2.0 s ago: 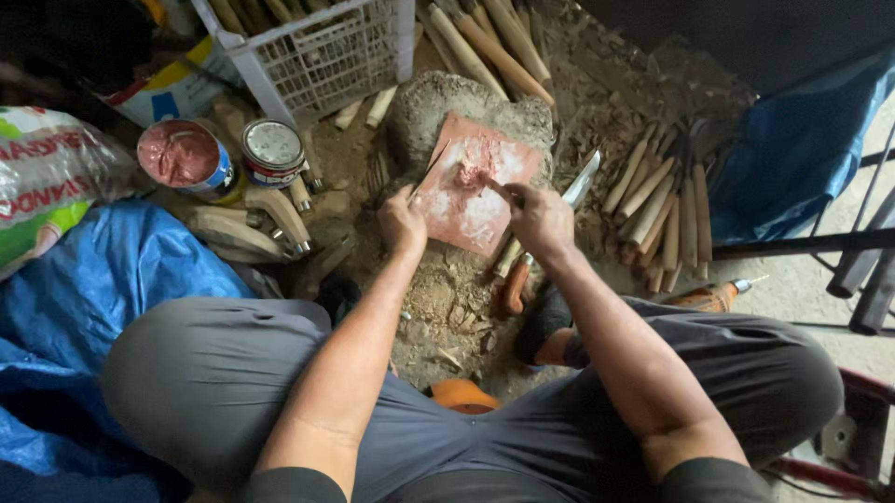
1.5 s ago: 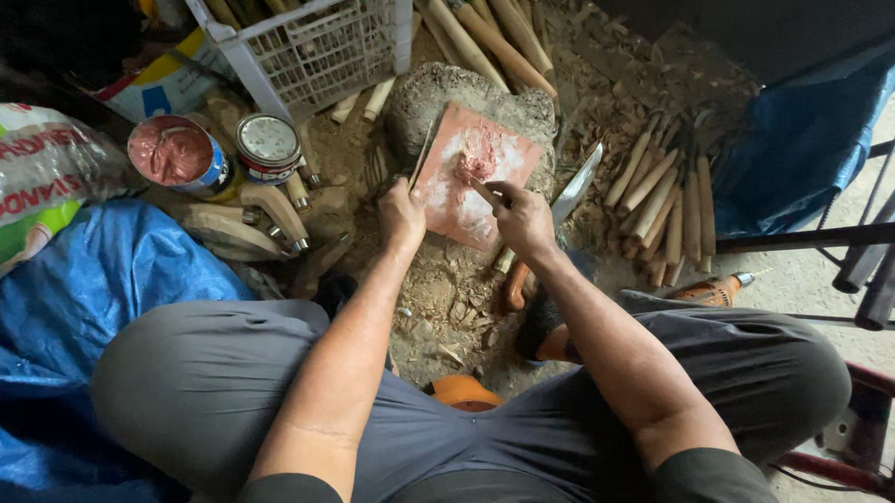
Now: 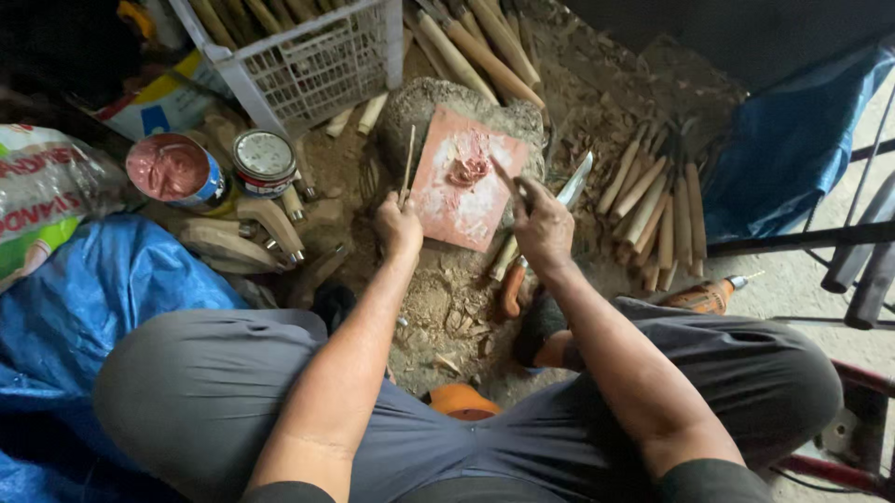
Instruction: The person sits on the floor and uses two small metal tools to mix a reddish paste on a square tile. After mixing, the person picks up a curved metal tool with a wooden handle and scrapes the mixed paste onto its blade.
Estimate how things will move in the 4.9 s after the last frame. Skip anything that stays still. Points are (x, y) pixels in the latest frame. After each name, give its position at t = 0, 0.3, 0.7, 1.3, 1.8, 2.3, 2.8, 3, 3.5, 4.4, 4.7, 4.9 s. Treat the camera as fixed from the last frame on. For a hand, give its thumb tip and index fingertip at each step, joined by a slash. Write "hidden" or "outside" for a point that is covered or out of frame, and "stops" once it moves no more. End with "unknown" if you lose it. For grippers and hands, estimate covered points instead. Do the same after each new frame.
reddish square tile: (467, 179) (470, 181) (472, 184) (475, 181) (475, 187) (479, 190) stops
flat pale wooden mixing stick: (506, 179) (502, 188) (481, 199) (501, 189) (489, 200) (493, 196) (506, 200) (503, 202) (506, 197) (509, 190) (491, 199) (495, 205)
thin dark metal spatula: (408, 165) (414, 172) (418, 170) stops
left hand: (412, 196)/(409, 193) (417, 203)/(414, 194) (420, 204)/(416, 200) (428, 203)/(423, 200) (424, 202)/(422, 201) (425, 204)/(418, 199) (423, 201)/(418, 202) (426, 203)/(422, 205) (424, 200)/(417, 204) stops
right hand: (515, 197)/(518, 178) (508, 198)/(508, 180) (488, 213)/(477, 199) (507, 201)/(505, 184) (486, 207)/(480, 194) (484, 192)/(493, 191) (521, 210)/(515, 198) (512, 211)/(506, 200) (516, 196)/(512, 194) (514, 193)/(516, 188) (501, 213)/(495, 201) (501, 218)/(491, 206)

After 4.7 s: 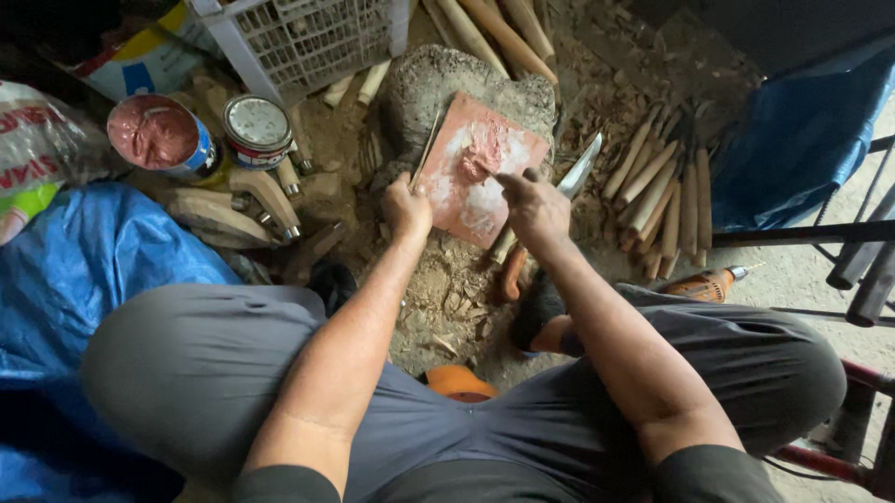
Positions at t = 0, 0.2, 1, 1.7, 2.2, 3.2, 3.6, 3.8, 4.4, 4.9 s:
flat pale wooden mixing stick: (496, 176) (501, 183) (498, 183) (501, 172) (519, 162) (505, 173) (510, 176) (514, 176) (522, 164) (496, 173)
right hand: (507, 191)/(501, 179) (507, 197)/(497, 184) (512, 193)/(506, 185) (512, 176)/(508, 167) (526, 163)/(523, 155) (515, 183)/(510, 172) (526, 179)/(520, 174) (518, 173)/(516, 170) (528, 174)/(534, 158) (498, 187)/(490, 169)

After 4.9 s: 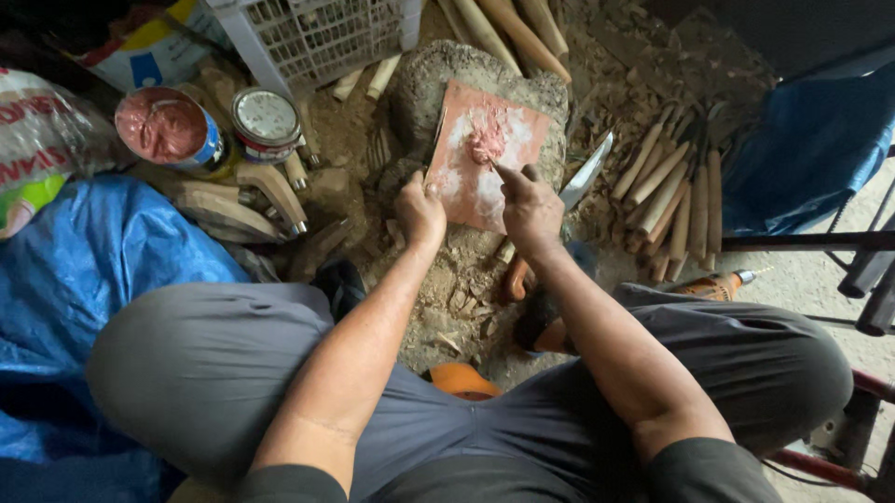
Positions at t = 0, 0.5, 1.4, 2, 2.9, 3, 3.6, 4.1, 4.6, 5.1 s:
flat pale wooden mixing stick: (503, 172) (506, 178) (502, 178) (505, 169) (504, 173) (511, 174) (508, 164) (508, 181) (504, 169) (524, 172)
left hand: (432, 185)/(426, 176) (425, 175)/(418, 161) (423, 175)/(414, 160) (424, 176)/(421, 161) (423, 174)/(420, 166) (420, 171)/(419, 158) (420, 178)/(418, 159) (422, 175)/(424, 163) stops
right hand: (505, 186)/(497, 168) (510, 185)/(510, 169) (510, 196)/(497, 180) (505, 168)/(509, 155) (510, 173)/(505, 167) (515, 176)/(517, 173) (508, 177)/(502, 161) (508, 184)/(505, 171) (521, 181)/(515, 166) (532, 184)/(532, 175)

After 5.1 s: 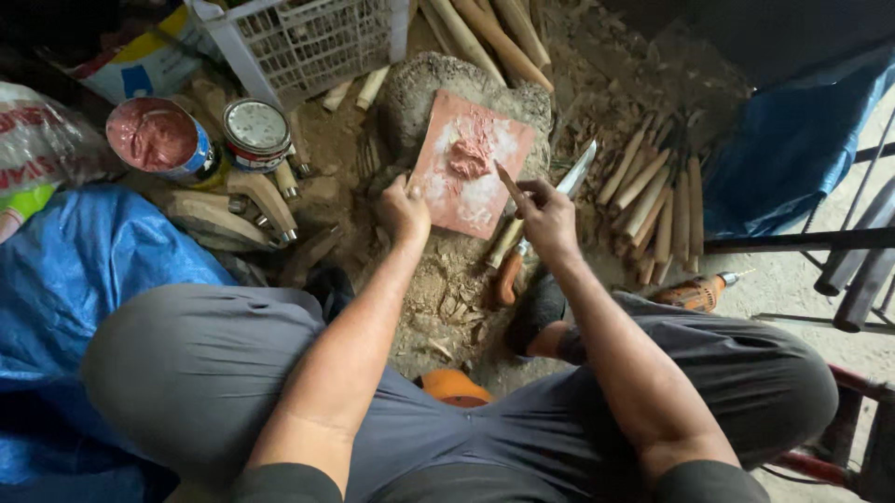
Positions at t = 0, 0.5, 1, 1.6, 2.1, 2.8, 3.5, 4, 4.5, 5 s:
reddish square tile: (471, 163) (473, 163) (469, 164) (474, 166) (475, 168) (484, 177) stops
flat pale wooden mixing stick: (509, 183) (488, 187) (488, 191) (495, 187) (493, 168) (505, 186) (487, 169) (515, 183) (492, 181) (512, 188)
right hand: (517, 194)/(517, 186) (488, 197)/(488, 181) (498, 203)/(489, 191) (504, 198)/(498, 185) (497, 167)/(495, 159) (503, 187)/(511, 185) (492, 177)/(485, 166) (526, 190)/(520, 180) (498, 181)/(492, 167) (524, 181)/(512, 180)

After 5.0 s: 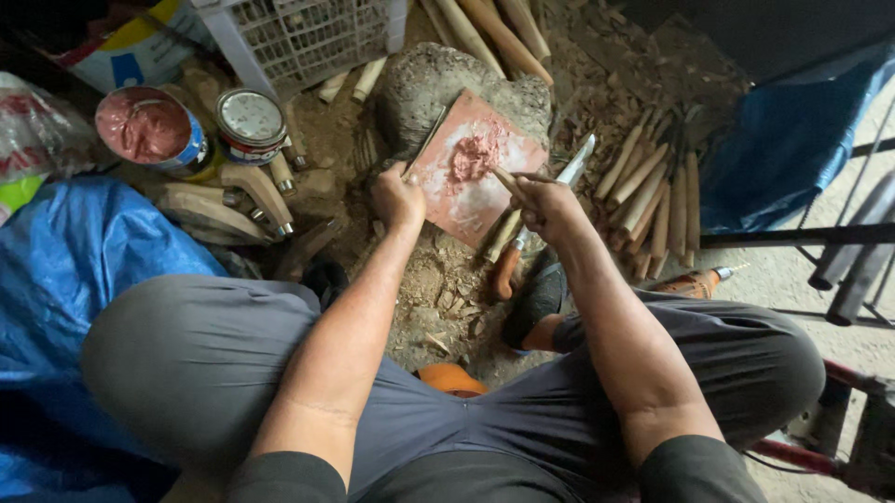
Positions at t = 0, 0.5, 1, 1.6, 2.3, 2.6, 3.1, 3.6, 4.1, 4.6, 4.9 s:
reddish square tile: (475, 169) (474, 169) (477, 171) (453, 146) (468, 151) (472, 159) (476, 161) (477, 166) (475, 167) (473, 163) (470, 157)
flat pale wooden mixing stick: (509, 183) (518, 164) (495, 180) (506, 152) (475, 169) (496, 179) (493, 179) (494, 172) (484, 185) (507, 175) (484, 177)
thin dark metal spatula: (425, 141) (426, 149) (427, 143) (398, 132) (417, 140) (418, 142) (421, 147) (431, 147) (427, 144) (422, 141) (421, 139)
left hand: (412, 171)/(411, 164) (418, 175)/(414, 162) (415, 174)/(412, 165) (398, 160)/(395, 157) (411, 174)/(409, 162) (411, 170)/(411, 166) (420, 171)/(415, 175) (414, 177)/(417, 169) (414, 178)/(413, 169) (414, 175)/(410, 168) (411, 168)/(408, 164)
right hand: (521, 176)/(508, 175) (527, 169)/(523, 160) (495, 193)/(486, 181) (515, 162)/(513, 152) (480, 186)/(469, 162) (499, 191)/(501, 183) (489, 175)/(486, 168) (490, 169)/(500, 165) (483, 184)/(486, 174) (508, 187)/(511, 175) (482, 193)/(483, 173)

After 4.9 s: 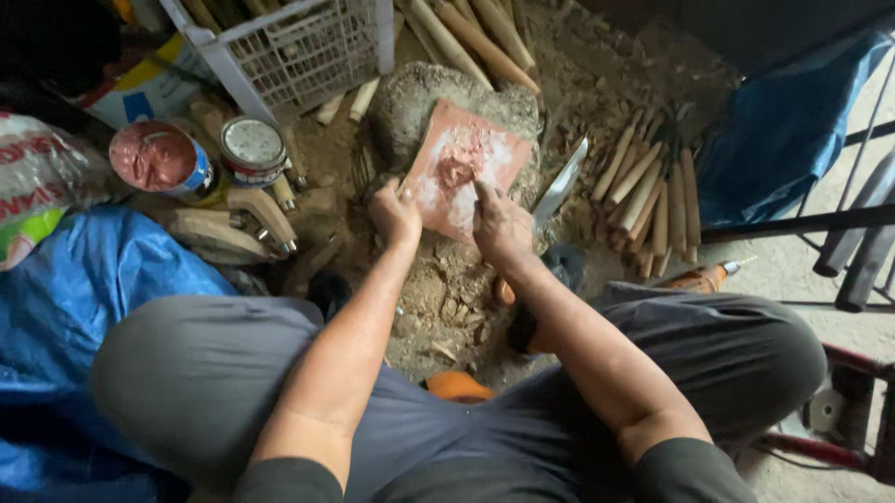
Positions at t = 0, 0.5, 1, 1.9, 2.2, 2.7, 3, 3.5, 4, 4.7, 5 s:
flat pale wooden mixing stick: (480, 189) (464, 205) (457, 204) (434, 194) (436, 200) (440, 201) (441, 203) (447, 200) (442, 195) (449, 204) (450, 205)
thin dark metal spatula: (417, 156) (431, 181) (445, 206) (470, 207) (481, 198) (480, 198) (481, 206) (490, 207) (485, 201) (487, 215) (485, 213)
left hand: (408, 185)/(406, 182) (416, 180)/(419, 189) (456, 206)/(463, 198) (423, 203)/(423, 198) (424, 211)/(415, 214) (426, 210)/(423, 213) (431, 209)/(430, 208) (433, 204)/(435, 196) (438, 202)/(428, 178) (434, 209)/(453, 201) (442, 210)/(445, 198)
right hand: (478, 204)/(478, 185) (463, 203)/(470, 195) (453, 197)/(458, 190) (485, 235)/(478, 209) (497, 218)/(487, 197) (495, 219)/(487, 198) (492, 217)/(486, 204) (504, 218)/(496, 205) (499, 218)/(496, 204) (507, 230)/(495, 211) (503, 227)/(492, 212)

